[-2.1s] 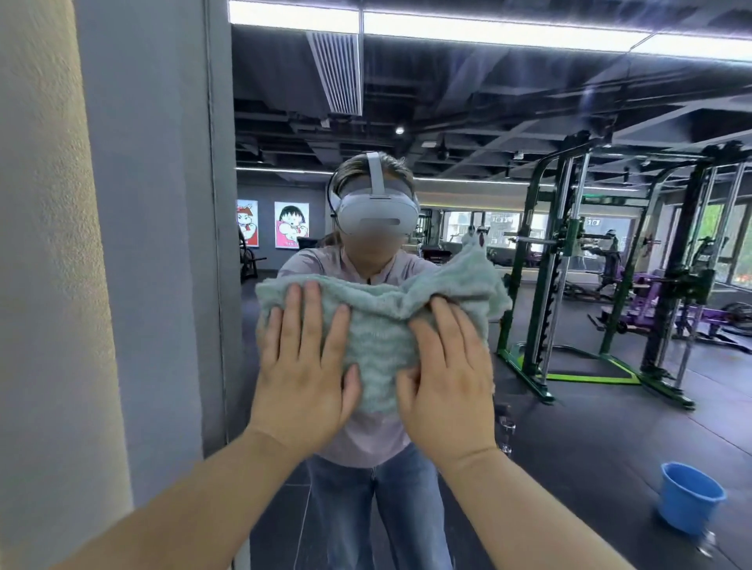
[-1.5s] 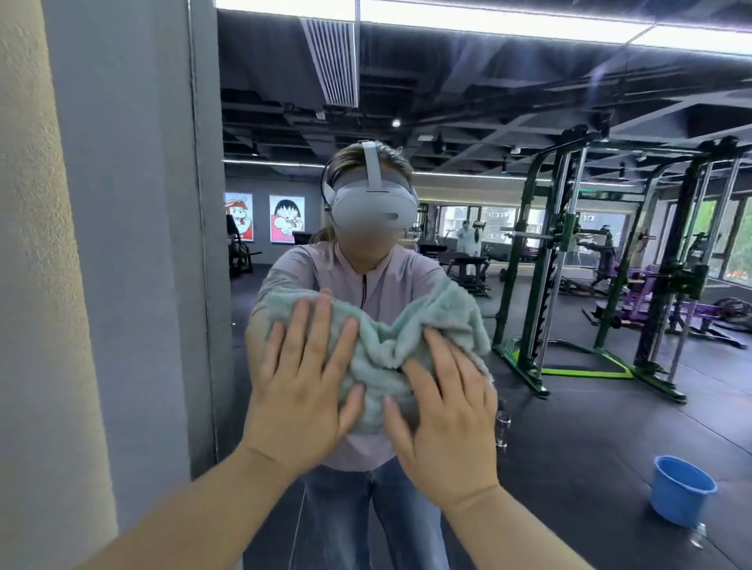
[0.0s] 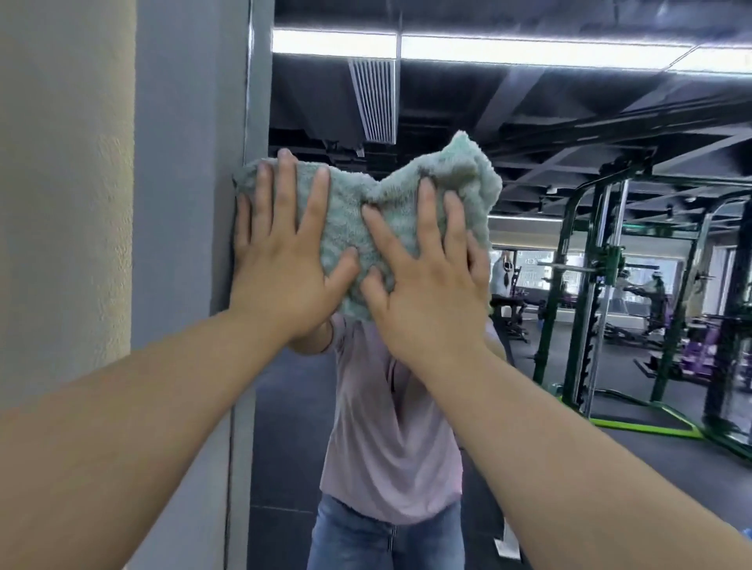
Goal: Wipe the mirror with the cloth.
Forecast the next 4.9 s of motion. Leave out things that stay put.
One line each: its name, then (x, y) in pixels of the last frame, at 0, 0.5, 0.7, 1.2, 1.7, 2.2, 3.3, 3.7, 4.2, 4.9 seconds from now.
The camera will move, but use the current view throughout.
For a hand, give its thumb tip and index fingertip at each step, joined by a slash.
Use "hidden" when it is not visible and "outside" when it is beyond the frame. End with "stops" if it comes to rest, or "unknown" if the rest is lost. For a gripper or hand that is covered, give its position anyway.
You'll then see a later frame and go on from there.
light green cleaning cloth: (362, 235) (365, 445) (362, 337) (367, 568) (363, 440) outside outside outside outside outside
left hand: (350, 256)/(316, 174) (361, 465)/(332, 384) (351, 351)/(323, 271) outside/(337, 520) (349, 458)/(315, 379) outside outside outside/(301, 556) outside outside
right hand: (378, 276)/(376, 218) (385, 474)/(381, 417) (379, 365)/(381, 305) outside/(384, 558) (369, 473)/(377, 419) outside outside outside outside outside

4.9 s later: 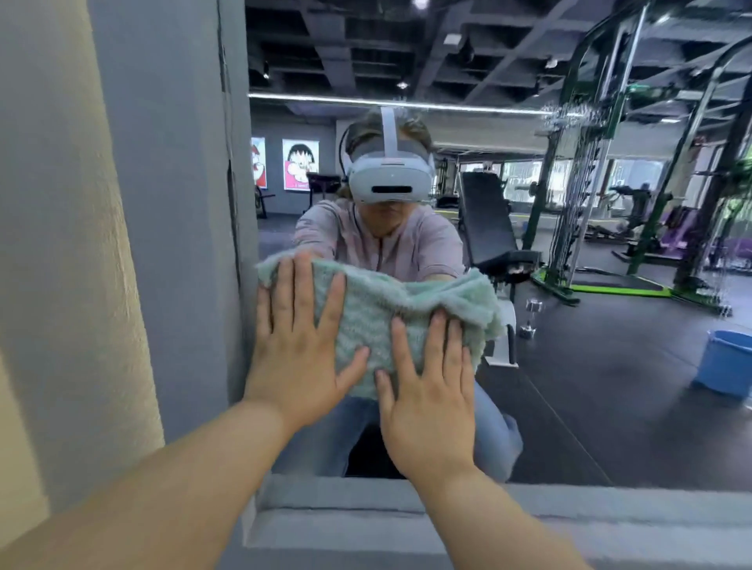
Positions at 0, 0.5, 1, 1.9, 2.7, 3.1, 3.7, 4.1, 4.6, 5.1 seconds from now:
light green cleaning cloth: (370, 327) (377, 90) (364, 317) (367, 391) (365, 472) (367, 477) (478, 476) (484, 499) (477, 464) (490, 431)
left hand: (364, 346)/(337, 268) (371, 141)/(325, 32) (363, 343)/(317, 270) (354, 393)/(338, 318) (340, 496)/(330, 442) (338, 478)/(335, 492) (425, 490)/(455, 478) (438, 528)/(453, 525) (456, 527)/(444, 512) (393, 482)/(418, 480)
right hand: (382, 369)/(400, 314) (394, 171)/(416, 94) (377, 348)/(389, 291) (384, 417)/(392, 364) (386, 525)/(395, 473) (383, 488)/(395, 483) (511, 486)/(532, 481) (514, 506)/(518, 483) (480, 480)/(477, 450) (483, 450)/(486, 396)

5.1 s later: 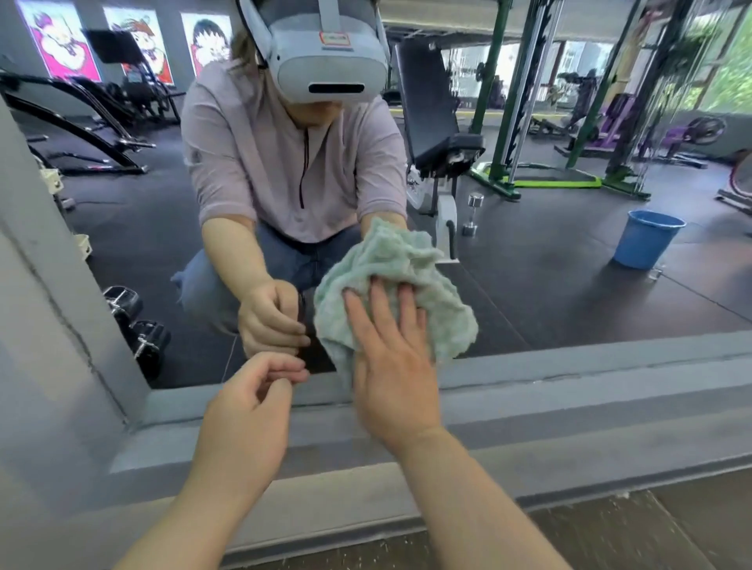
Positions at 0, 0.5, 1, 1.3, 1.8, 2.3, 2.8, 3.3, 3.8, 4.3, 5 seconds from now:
light green cleaning cloth: (391, 303) (488, 179) outside outside outside outside hidden hidden hidden hidden hidden
left hand: (279, 375)/(305, 368) (285, 231)/(320, 226) (267, 40)/(307, 45) outside/(296, 4) outside outside unknown
right hand: (385, 326)/(384, 262) (465, 173)/(489, 91) outside (354, 53)/outside outside outside unknown

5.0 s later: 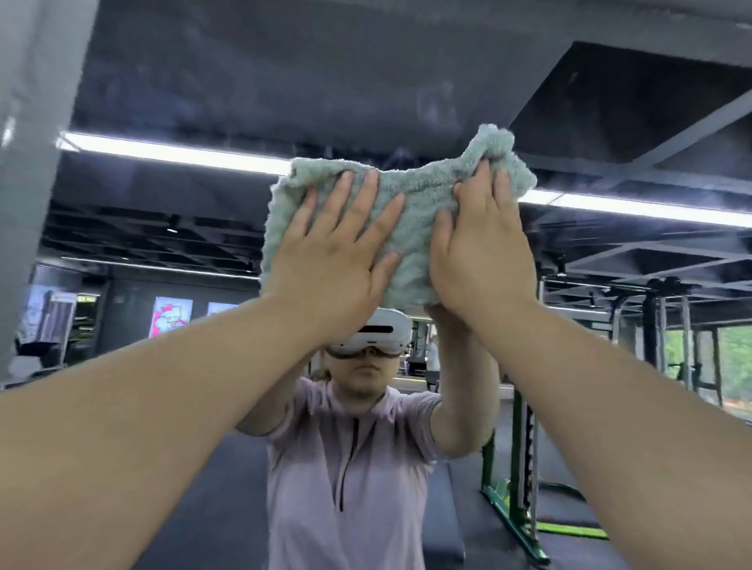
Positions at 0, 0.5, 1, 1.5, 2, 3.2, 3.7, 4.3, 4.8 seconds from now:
light green cleaning cloth: (397, 226) (172, 181) (518, 202) (294, 122) (531, 95) (571, 62) (671, 71) (596, 58) outside
left hand: (374, 237)/(366, 172) (159, 191)/(137, 125) (518, 203)/(524, 139) (293, 136)/(271, 71) (544, 97)/(543, 39) (586, 58)/(580, 8) (669, 68)/(656, 11) (591, 48)/outside (750, 153)/(744, 92)
right hand: (428, 201)/(444, 170) (209, 158)/(216, 98) (561, 193)/(585, 148) (320, 101)/(312, 49) (583, 98)/(591, 56) (630, 56)/(639, 12) (719, 62)/(728, 16) (642, 52)/(657, 5) outside

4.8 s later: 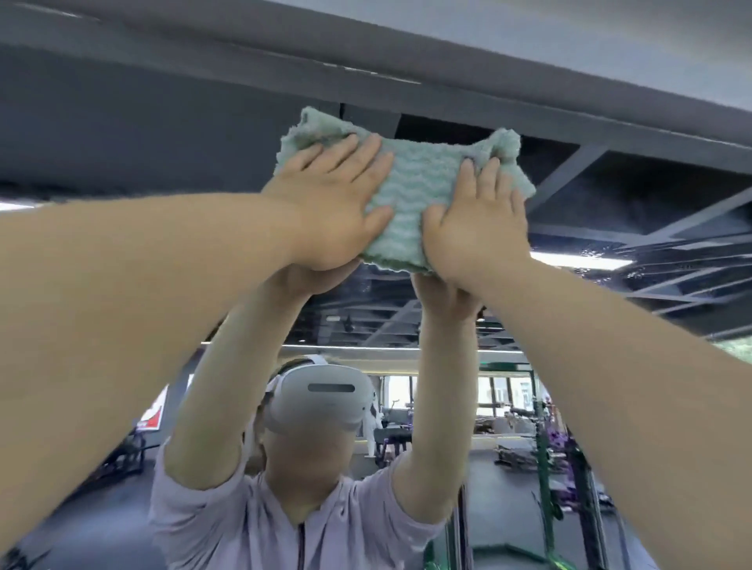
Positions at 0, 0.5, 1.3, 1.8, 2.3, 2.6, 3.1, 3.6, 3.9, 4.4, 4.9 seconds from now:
light green cleaning cloth: (408, 194) (121, 310) (382, 248) (204, 367) (489, 363) (315, 334) (246, 378) (470, 300) (291, 344) (383, 268) (411, 216)
left hand: (381, 197)/(376, 136) (88, 341)/(84, 251) (371, 272)/(353, 205) (195, 392)/(187, 303) (473, 384)/(472, 305) (277, 387)/(266, 304) (211, 396)/(220, 299) (436, 316)/(426, 242) (285, 401)/(272, 318) (363, 304)/(364, 236) (398, 236)/(392, 179)
right hand: (428, 200)/(460, 156) (171, 319)/(185, 233) (418, 252)/(439, 192) (283, 366)/(308, 283) (521, 375)/(551, 315) (333, 343)/(372, 268) (291, 427)/(334, 340) (485, 311)/(514, 252) (315, 372)/(316, 284) (424, 307)/(452, 252) (444, 236)/(462, 179)

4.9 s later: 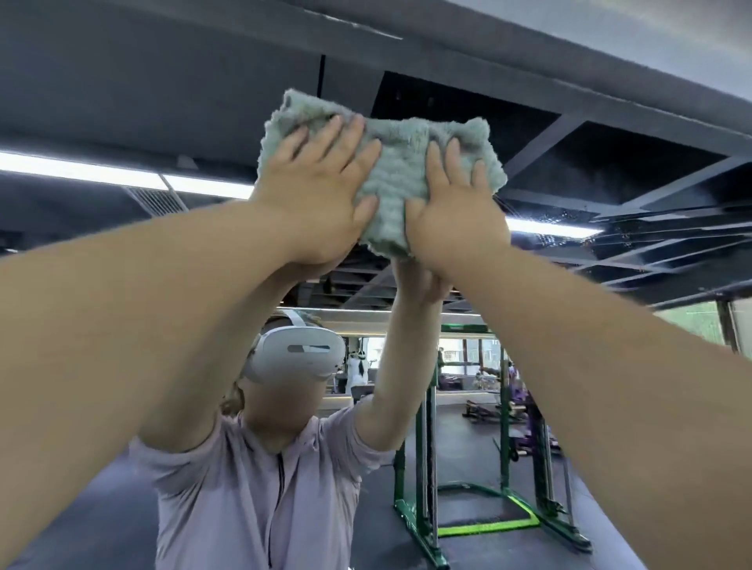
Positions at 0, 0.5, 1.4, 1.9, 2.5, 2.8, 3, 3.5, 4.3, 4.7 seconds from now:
light green cleaning cloth: (388, 176) (384, 178) (380, 514) outside outside (114, 385) (237, 538) (455, 465) outside outside
left hand: (374, 195)/(371, 138) (375, 217)/(370, 158) (336, 556)/(355, 456) outside/(216, 551) outside (69, 455)/(70, 346) (209, 568)/(216, 454) (434, 514)/(430, 430) outside outside/(388, 552)
right hand: (418, 198)/(438, 142) (409, 207)/(423, 152) (400, 547)/(433, 458) outside/(314, 517) (9, 568)/(93, 460) (148, 410)/(203, 335) outside/(309, 492) (478, 534)/(495, 462) outside outside

